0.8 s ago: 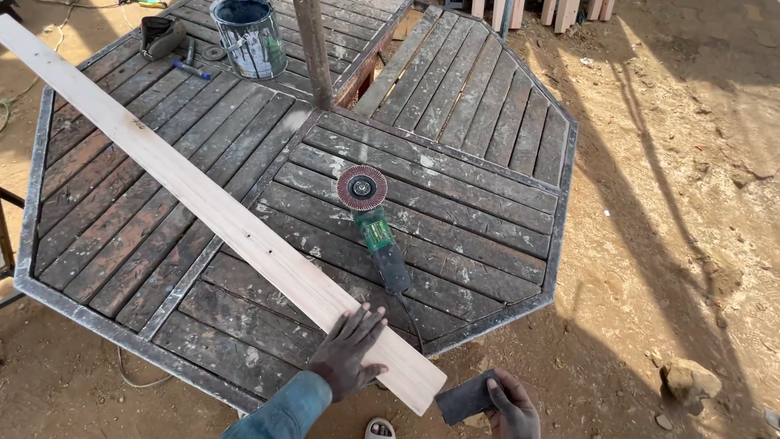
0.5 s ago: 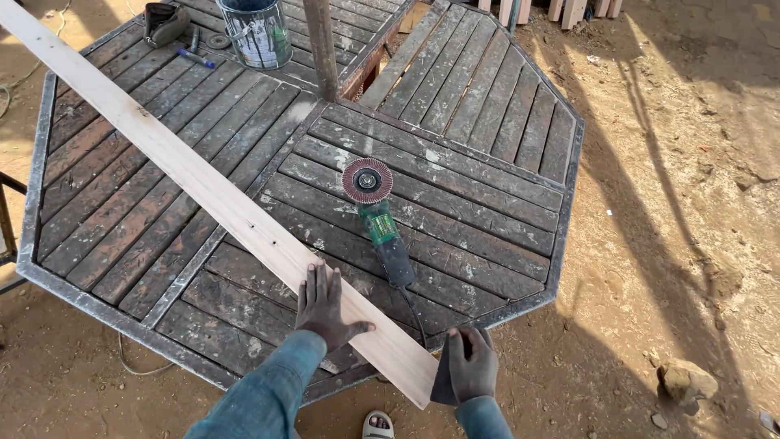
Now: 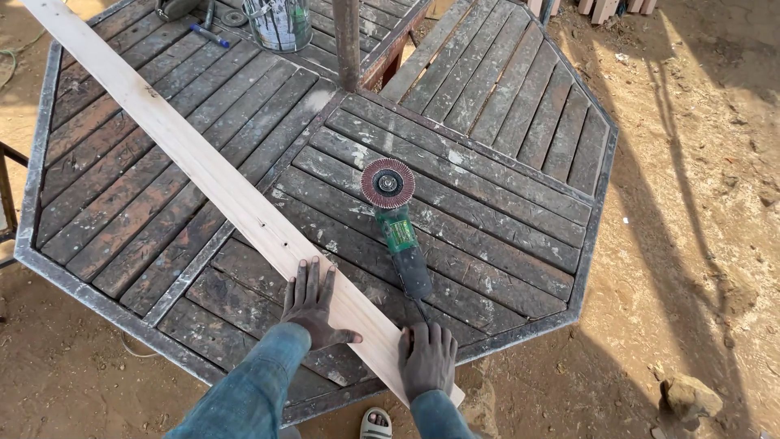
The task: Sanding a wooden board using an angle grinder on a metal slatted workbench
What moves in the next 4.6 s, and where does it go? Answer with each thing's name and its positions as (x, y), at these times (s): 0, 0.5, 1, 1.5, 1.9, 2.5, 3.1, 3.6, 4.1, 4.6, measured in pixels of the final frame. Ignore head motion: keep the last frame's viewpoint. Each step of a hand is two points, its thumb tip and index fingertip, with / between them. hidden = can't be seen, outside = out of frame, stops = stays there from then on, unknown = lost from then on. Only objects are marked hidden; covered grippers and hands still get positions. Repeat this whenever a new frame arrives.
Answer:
dark piece of sandpaper: hidden hidden hidden hidden hidden (453, 346) hidden hidden (560, 409) outside
left hand: (360, 339)/(329, 266) (363, 339)/(331, 266) (362, 336)/(333, 269) (355, 325)/(338, 272) (354, 325)/(337, 272) (353, 325)/(335, 273) (351, 323)/(334, 275) (351, 322)/(336, 277) (427, 421)/(434, 367) (371, 322)/(349, 284)
right hand: (404, 333)/(412, 337) (399, 321)/(401, 311) (388, 317)/(388, 303) (422, 344)/(423, 329) (442, 364)/(443, 344) (452, 353)/(450, 340) (403, 330)/(402, 315) (413, 327)/(414, 314) (552, 404)/(548, 393) outside/(564, 432)

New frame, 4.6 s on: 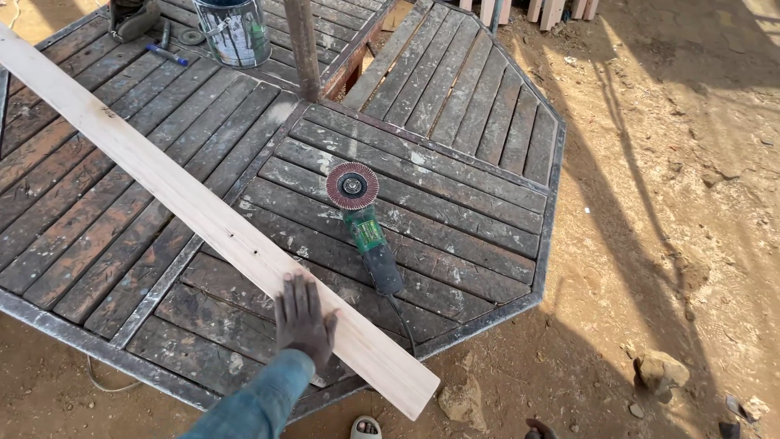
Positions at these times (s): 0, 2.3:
dark piece of sandpaper: (539, 429) (341, 281)
left hand: (344, 315)/(320, 281) (266, 255)/(230, 216)
right hand: (543, 413)/(538, 405) (312, 270)/(318, 271)

